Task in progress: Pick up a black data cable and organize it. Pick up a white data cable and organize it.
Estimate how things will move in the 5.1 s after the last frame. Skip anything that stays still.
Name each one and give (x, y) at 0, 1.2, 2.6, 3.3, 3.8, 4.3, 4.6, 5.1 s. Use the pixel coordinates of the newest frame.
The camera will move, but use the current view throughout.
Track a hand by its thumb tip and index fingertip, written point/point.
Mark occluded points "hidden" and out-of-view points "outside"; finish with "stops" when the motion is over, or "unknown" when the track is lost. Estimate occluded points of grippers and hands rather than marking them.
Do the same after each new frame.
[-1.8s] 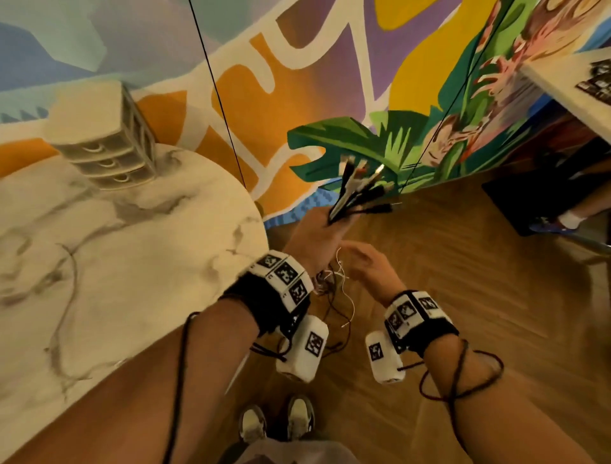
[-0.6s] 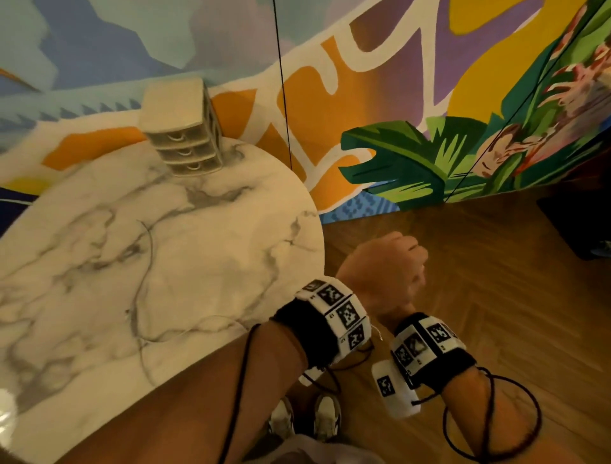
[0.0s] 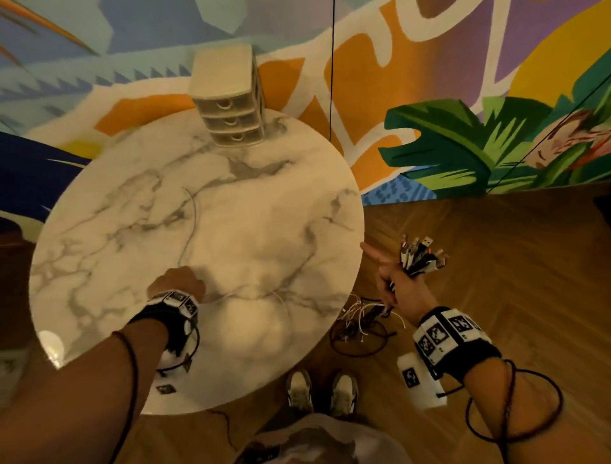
bundle of black and white cables: (401, 277) (320, 273) (331, 242) (381, 243) (358, 252) (440, 255) (530, 259) (563, 280)
white data cable: (205, 298) (269, 266) (177, 226) (276, 268) (297, 259) (336, 279) (492, 294) outside
left hand: (209, 279)/(194, 283) (219, 302)/(218, 287) (305, 215)/(307, 229) (264, 297)/(263, 296) (331, 238)/(320, 243) (296, 266)/(292, 271) (376, 163)/(378, 185) (441, 319)/(439, 273)
right hand: (383, 264)/(363, 245) (300, 262)/(298, 284) (305, 229)/(301, 257) (366, 211)/(359, 243) (330, 226)/(325, 247) (418, 222)/(394, 235) (516, 217)/(484, 229) (541, 241)/(508, 253)

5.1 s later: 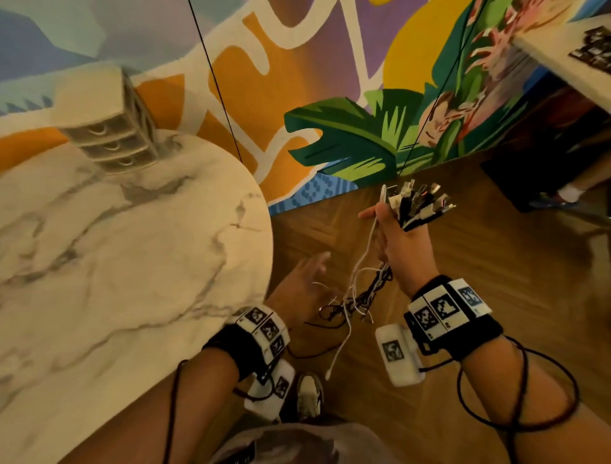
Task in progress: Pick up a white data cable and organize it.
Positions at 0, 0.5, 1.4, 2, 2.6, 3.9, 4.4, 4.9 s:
bundle of black and white cables: (405, 230) (432, 216) (317, 158) (268, 180) (275, 172) (235, 177) (202, 200) (163, 216)
white data cable: (352, 285) (327, 263) hidden hidden hidden hidden hidden hidden
left hand: (338, 292)/(331, 251) (310, 288)/(312, 293) (344, 145)/(314, 161) (261, 159)/(256, 170) (291, 150)/(272, 174) (244, 146)/(245, 148) (188, 177)/(181, 202) (142, 160)/(127, 191)
right hand: (382, 201)/(362, 217) (418, 182)/(392, 201) (300, 240)/(318, 254) (313, 238)/(320, 248) (261, 198)/(275, 217) (306, 244)/(300, 232) (272, 223)/(280, 236) (239, 281)/(246, 250)

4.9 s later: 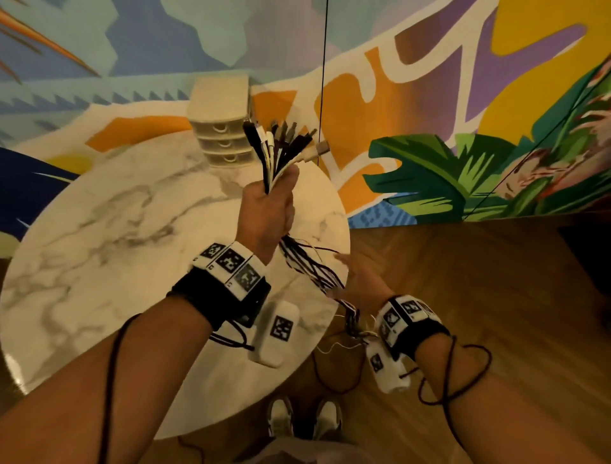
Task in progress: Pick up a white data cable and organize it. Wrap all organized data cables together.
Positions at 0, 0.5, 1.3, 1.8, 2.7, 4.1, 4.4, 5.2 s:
bundle of black and white cables: (282, 220) (279, 223) (258, 276) (262, 282) (266, 284) (269, 273) (272, 277) (286, 308)
left hand: (293, 171)/(281, 197) (297, 181)/(271, 192) (281, 243)/(274, 235) (289, 250)/(285, 244) (299, 262)/(298, 253) (298, 249)/(295, 241) (302, 255)/(298, 251) unknown
right hand: (324, 295)/(331, 266) (300, 292)/(313, 301) (226, 188)/(214, 206) (225, 205)/(231, 220) (233, 195)/(220, 215) (270, 233)/(269, 232) (271, 236)/(272, 237) (236, 230)/(237, 230)

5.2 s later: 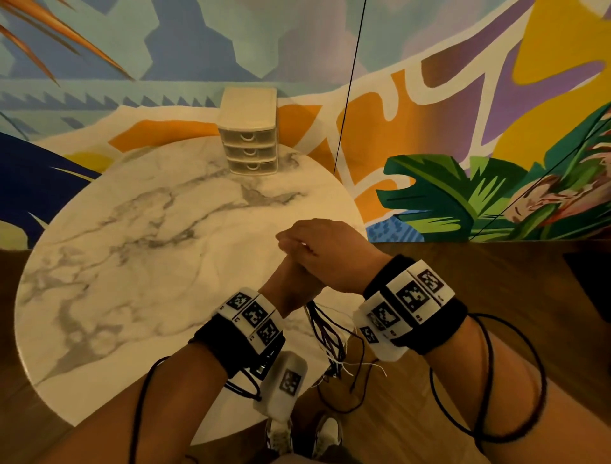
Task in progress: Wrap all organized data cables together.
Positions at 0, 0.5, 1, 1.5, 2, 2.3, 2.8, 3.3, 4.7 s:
bundle of black and white cables: (323, 320) (311, 241) (304, 216) (304, 246) (302, 249) (306, 249) (287, 229) (272, 229) (266, 229)
right hand: (279, 239)/(275, 239) (296, 285)/(303, 292) (304, 265)/(318, 248) (337, 244)/(326, 215) (307, 191)/(293, 163) (321, 201)/(317, 157) unknown

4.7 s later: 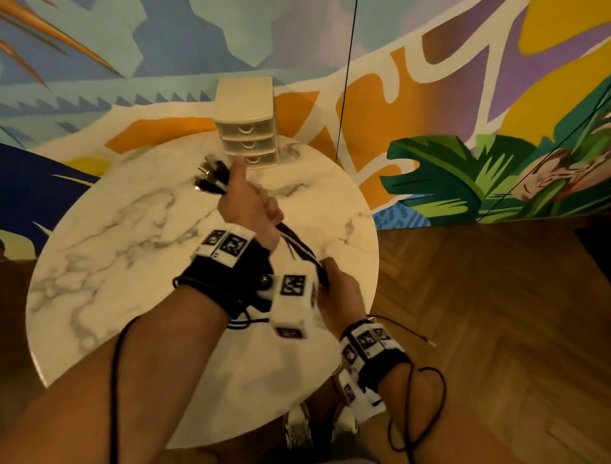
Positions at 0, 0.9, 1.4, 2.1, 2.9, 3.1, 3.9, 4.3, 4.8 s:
bundle of black and white cables: (272, 222) (302, 233) (329, 227) (328, 222) (311, 217) (303, 212) (305, 240) (318, 246) (313, 206)
left hand: (243, 155)/(249, 194) (289, 285)/(280, 284) (354, 238)/(347, 252) (347, 201)/(348, 208) (341, 221)/(355, 223) (333, 216)/(329, 227) (320, 211)/(288, 247) (340, 223)/(299, 249) (318, 170)/(316, 206)
right hand: (312, 272)/(313, 275) (333, 230)/(354, 259) (359, 213)/(373, 253) (329, 245)/(354, 250) (313, 269)/(343, 254) (294, 274)/(328, 264) (343, 290)/(355, 294) (360, 291)/(369, 296) (314, 276)/(326, 249)

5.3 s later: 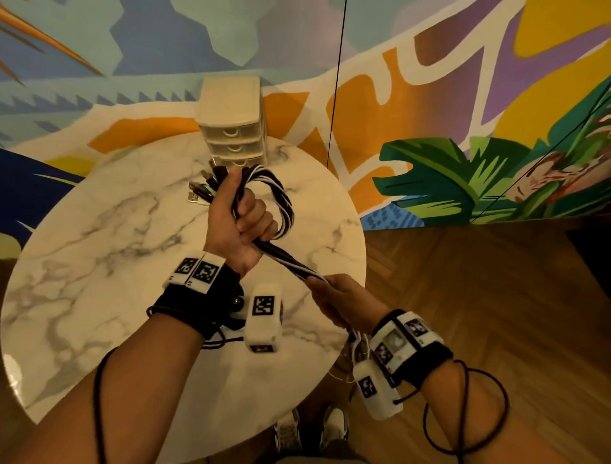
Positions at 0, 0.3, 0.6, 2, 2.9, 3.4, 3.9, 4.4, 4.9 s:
bundle of black and white cables: (260, 215) (322, 257) (297, 271) (274, 240) (280, 250) (273, 239) (275, 259) (269, 241) (266, 233)
left hand: (237, 169)/(240, 212) (349, 299)/(330, 302) (282, 306)/(271, 295) (281, 256)/(270, 271) (303, 239)/(304, 247) (282, 215)/(287, 234) (282, 249)/(260, 264) (277, 227)/(254, 245) (272, 225)/(239, 241)
right hand: (308, 276)/(326, 301) (319, 290)/(336, 300) (313, 244)/(336, 271) (300, 228)/(302, 269) (273, 281)/(266, 282) (266, 300)/(278, 312) (305, 209)/(286, 238) (289, 239)/(290, 234) (275, 308)/(293, 314)

